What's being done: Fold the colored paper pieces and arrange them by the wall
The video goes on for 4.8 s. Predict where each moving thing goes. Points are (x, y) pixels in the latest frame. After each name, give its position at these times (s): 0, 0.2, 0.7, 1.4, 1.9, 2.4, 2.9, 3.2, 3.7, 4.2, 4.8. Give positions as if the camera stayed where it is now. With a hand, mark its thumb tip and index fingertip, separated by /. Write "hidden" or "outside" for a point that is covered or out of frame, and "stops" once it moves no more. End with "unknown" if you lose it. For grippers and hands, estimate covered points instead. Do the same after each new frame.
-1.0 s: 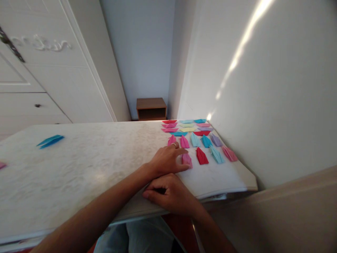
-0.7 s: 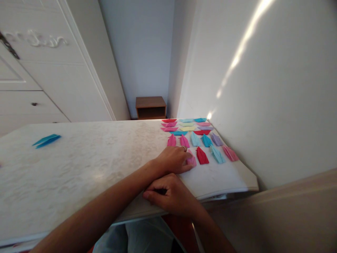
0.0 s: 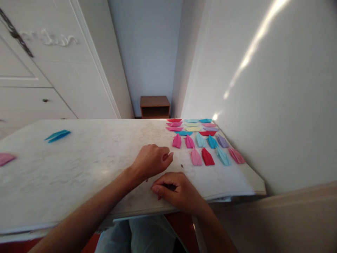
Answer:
blue folded paper: (58, 136) (58, 136) (58, 136) (58, 136) (56, 141) (67, 142) (54, 148) (42, 166) (56, 169) (77, 166) (173, 168)
left hand: (171, 154)/(162, 161) (142, 161)/(130, 173) (80, 166)/(66, 184) (68, 173)/(60, 192) (61, 171)/(56, 190) (60, 169)/(54, 188) (39, 165)/(49, 176) (50, 167)/(64, 167) (64, 167)/(71, 170) (60, 168)/(67, 164) (65, 168)/(67, 164)
right hand: (154, 189)/(154, 198) (154, 187)/(155, 197) (148, 183)/(154, 192) (67, 140)/(60, 135) (63, 141)/(60, 141) (71, 146)/(68, 139) (66, 150)/(64, 149) (75, 165)/(63, 167) (75, 166)/(82, 163) (93, 166)/(104, 162) (180, 166)/(183, 164)

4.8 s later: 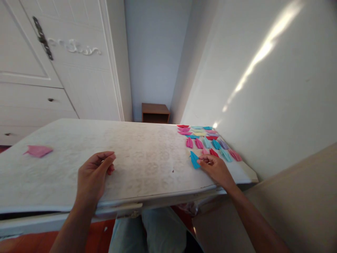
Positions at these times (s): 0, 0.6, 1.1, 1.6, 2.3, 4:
blue folded paper: (194, 160) (195, 155) stops
pink folded paper with pointed tip: (38, 150) (38, 150) (38, 150) (38, 150) (38, 150) (32, 140)
left hand: (116, 156)/(113, 154) (119, 156)/(114, 154) (119, 157)/(114, 154) (118, 156)/(114, 154) (119, 158)/(117, 158) (35, 143)/(31, 145)
right hand: (198, 160)/(198, 159) (195, 165)/(193, 158) (195, 164)/(193, 155) (192, 163)/(188, 157) (168, 170)/(167, 175) (167, 174)/(168, 174)

